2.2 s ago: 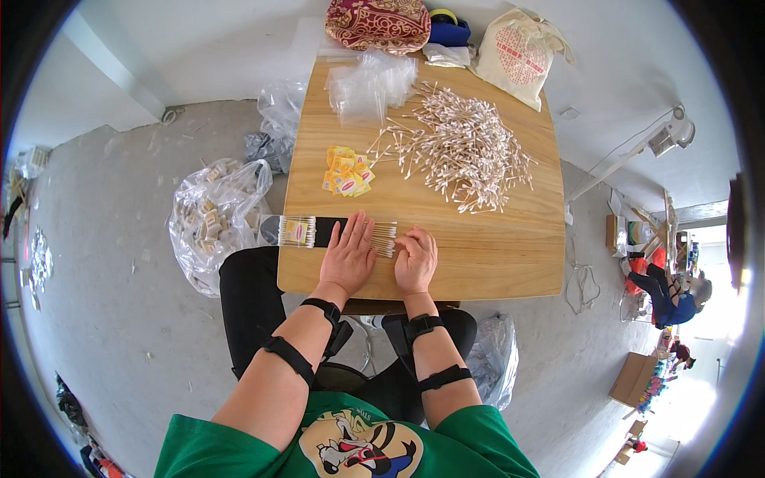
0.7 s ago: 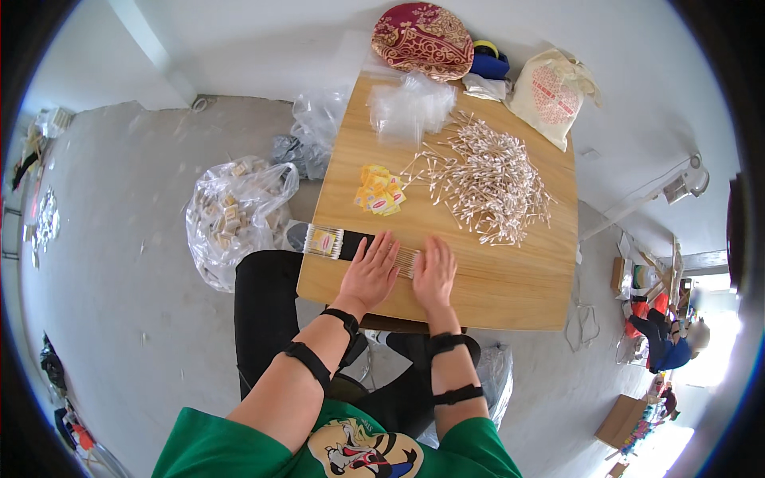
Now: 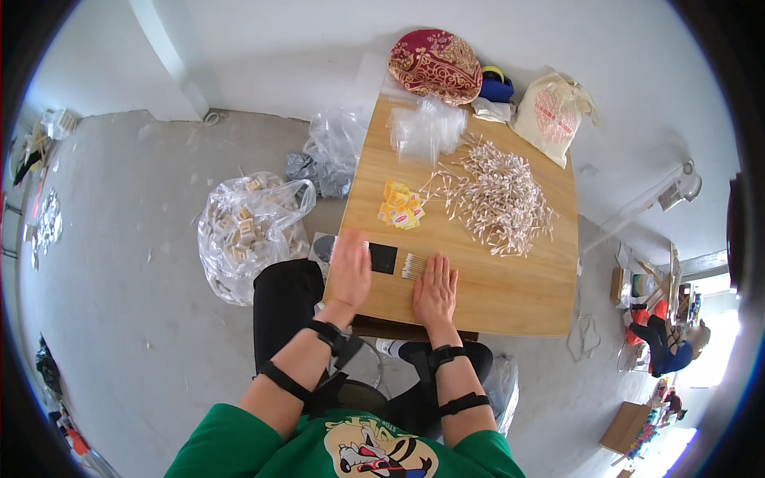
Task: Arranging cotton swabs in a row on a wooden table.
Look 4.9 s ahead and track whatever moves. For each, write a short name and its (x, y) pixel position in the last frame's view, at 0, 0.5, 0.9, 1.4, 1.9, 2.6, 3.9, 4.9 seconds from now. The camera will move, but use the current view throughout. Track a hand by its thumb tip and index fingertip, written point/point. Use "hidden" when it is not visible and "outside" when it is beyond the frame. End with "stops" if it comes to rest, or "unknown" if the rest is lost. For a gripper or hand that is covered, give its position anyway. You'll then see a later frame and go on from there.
row of cotton swabs: hidden hidden (376, 259) (374, 258) (371, 257) (372, 257) (390, 253) (397, 257)
left hand: (367, 251)/(361, 233) (335, 231)/(339, 224) (335, 231)/(340, 221) (334, 231)/(340, 220) (334, 230)/(339, 220) (330, 231)/(335, 220) (318, 229)/(322, 209) (312, 229)/(332, 211)

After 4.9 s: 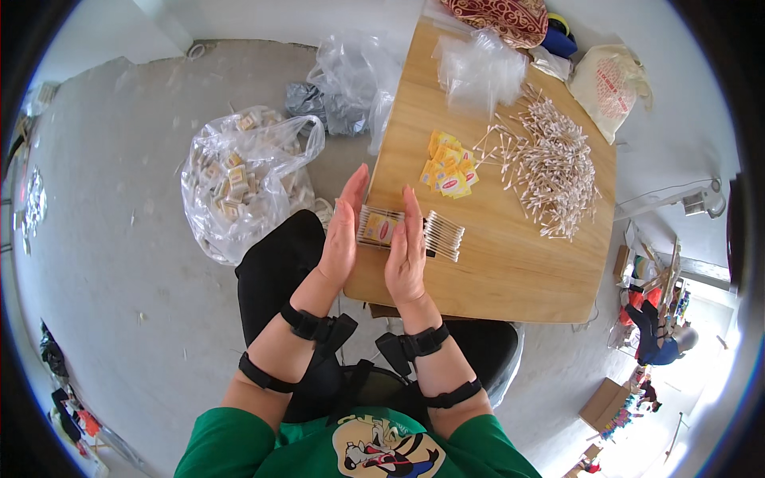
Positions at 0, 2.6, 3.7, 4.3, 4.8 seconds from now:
right hand: (401, 225)/(410, 191) (399, 243)/(402, 236) (405, 244)/(402, 233) (407, 248)/(407, 228) (395, 245)/(406, 216)

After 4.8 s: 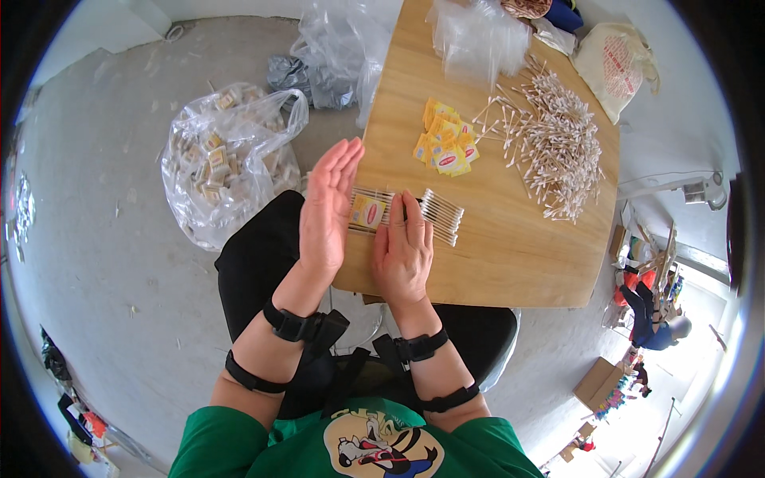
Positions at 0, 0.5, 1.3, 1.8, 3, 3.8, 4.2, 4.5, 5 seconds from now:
row of cotton swabs: (443, 216) (443, 216) (437, 214) (418, 215) (394, 214) (401, 215) (385, 213) (376, 212) hidden
left hand: (314, 174)/(348, 141) (301, 167)/(343, 138) (364, 181)/(356, 145) (356, 182)/(351, 146) (356, 180)/(346, 145) (320, 169)/(349, 143) (314, 176)/(354, 146) (310, 175)/(351, 147) (351, 186)/(365, 156)
right hand: (386, 228)/(398, 196) (381, 215)/(407, 176) (439, 230)/(469, 193) (428, 234)/(438, 195) (399, 229)/(399, 188) (435, 209)/(438, 173) (424, 205)/(416, 171) (421, 201)/(409, 168) (436, 212)/(439, 189)

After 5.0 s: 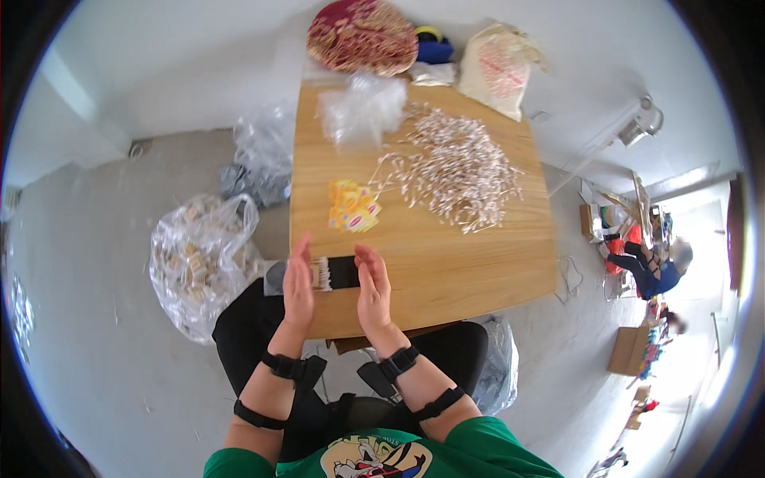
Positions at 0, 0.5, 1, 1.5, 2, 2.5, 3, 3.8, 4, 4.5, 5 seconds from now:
single cotton swab: hidden hidden hidden hidden hidden hidden hidden (421, 274) (420, 322) (439, 399) (439, 415)
left hand: (294, 261)/(302, 237) (388, 283)/(386, 258) (376, 278)/(373, 251) (377, 280)/(374, 254) (376, 280)/(376, 251) (380, 280)/(378, 257) (380, 280)/(377, 259) (377, 280)/(375, 259) (413, 320)/(411, 308) (430, 408)/(432, 398) (421, 425)/(429, 412)
right hand: (366, 264)/(366, 246) (481, 244)/(488, 229) (400, 263)/(415, 239) (450, 236)/(459, 215) (412, 269)/(418, 250) (435, 261)/(439, 248) (428, 252)/(433, 244) (428, 285)/(429, 288) (427, 329)/(423, 333) (449, 392)/(449, 393) (455, 407)/(455, 409)

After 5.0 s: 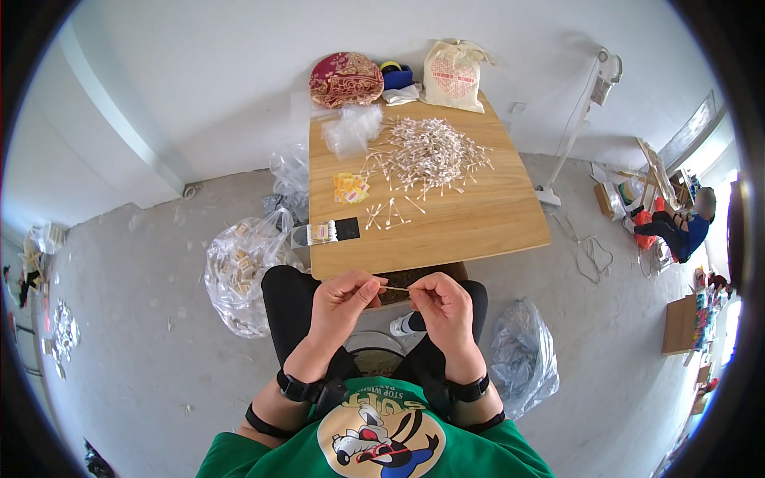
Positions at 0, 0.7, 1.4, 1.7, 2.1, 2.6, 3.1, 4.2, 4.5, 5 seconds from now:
single cotton swab: hidden hidden hidden hidden hidden (386, 235) (396, 246) (409, 283) (398, 285) hidden
small bunch of cotton swabs: hidden hidden hidden (374, 223) (378, 226) (384, 237) (382, 245) stops
left hand: (374, 284)/(385, 282) (370, 297)/(368, 298) (359, 250)/(358, 239) (358, 252)/(357, 240) (360, 258)/(359, 243) (368, 249)/(369, 228) (373, 250)/(373, 234) (374, 250)/(372, 239) (376, 250)/(368, 235) (382, 255)/(367, 227)
right hand: (413, 288)/(414, 290) (405, 301)/(407, 299) (399, 266)/(402, 263) (374, 242)/(383, 234) (387, 234)/(390, 230) (400, 242)/(402, 237) (411, 252)/(414, 251) (424, 286)/(427, 284) (426, 243)/(426, 240) (402, 243)/(404, 242)

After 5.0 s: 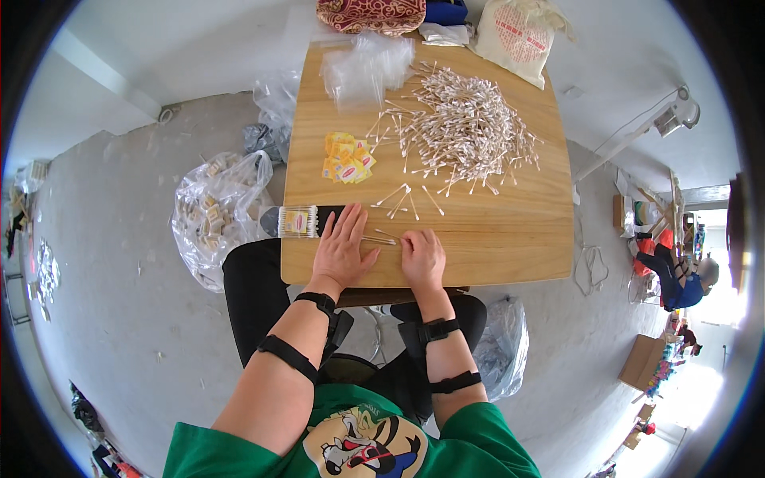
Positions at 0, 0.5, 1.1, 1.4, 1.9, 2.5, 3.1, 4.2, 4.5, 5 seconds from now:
right hand: (404, 239)/(407, 239) (400, 208)/(408, 209) (395, 230)/(400, 229) (412, 216)/(418, 216) (404, 227)/(408, 225) (396, 234)/(401, 232) (398, 235)/(402, 234) (404, 192)/(407, 189) (412, 217)/(417, 213) (425, 193)/(425, 189)

